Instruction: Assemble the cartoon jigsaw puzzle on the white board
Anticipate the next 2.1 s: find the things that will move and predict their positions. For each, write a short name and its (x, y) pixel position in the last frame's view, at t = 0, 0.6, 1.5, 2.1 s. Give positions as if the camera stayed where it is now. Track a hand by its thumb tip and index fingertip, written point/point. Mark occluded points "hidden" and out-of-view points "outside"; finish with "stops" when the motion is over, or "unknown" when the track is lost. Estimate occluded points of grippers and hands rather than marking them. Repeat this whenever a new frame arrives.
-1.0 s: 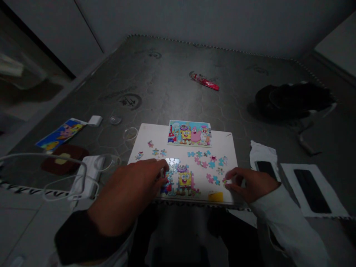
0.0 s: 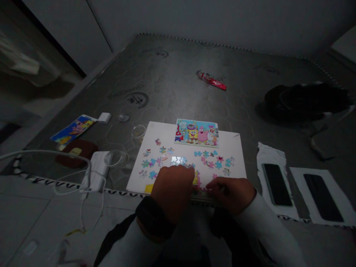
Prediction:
left hand: (193, 186)/(188, 181) (194, 185)/(190, 182) (191, 182)/(189, 180) (186, 175)/(180, 175)
right hand: (214, 189)/(209, 188) (212, 186)/(212, 189) (238, 176)/(239, 179) (240, 176)/(240, 178)

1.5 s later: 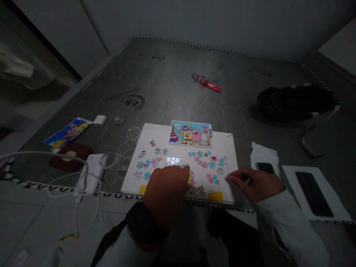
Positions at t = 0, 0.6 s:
left hand: (185, 182)/(183, 181) (180, 176)/(174, 176)

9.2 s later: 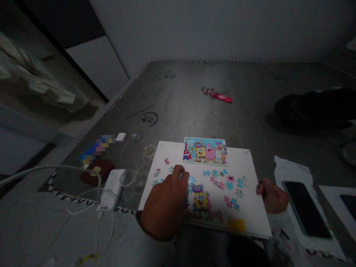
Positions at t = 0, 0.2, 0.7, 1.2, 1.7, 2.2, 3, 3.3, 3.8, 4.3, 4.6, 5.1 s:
left hand: (182, 210)/(188, 180) (177, 209)/(187, 177) (175, 211)/(187, 177) (176, 213)/(189, 177) (176, 213)/(190, 179) (176, 209)/(191, 180) (178, 205)/(193, 181) stops

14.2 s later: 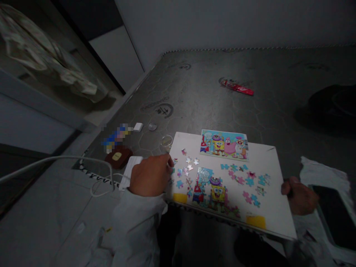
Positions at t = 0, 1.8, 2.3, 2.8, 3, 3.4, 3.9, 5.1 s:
white and pink jigsaw piece: (175, 161) (175, 160) (174, 161) (178, 163) (179, 164) (186, 169) (186, 167) (185, 164)
left hand: (166, 168)/(170, 167) (166, 166)/(170, 161) (166, 166)/(171, 161) (174, 167)/(177, 165) (177, 167)/(180, 164) (184, 170)/(181, 170) (179, 167)/(180, 167) (181, 166)/(181, 163)

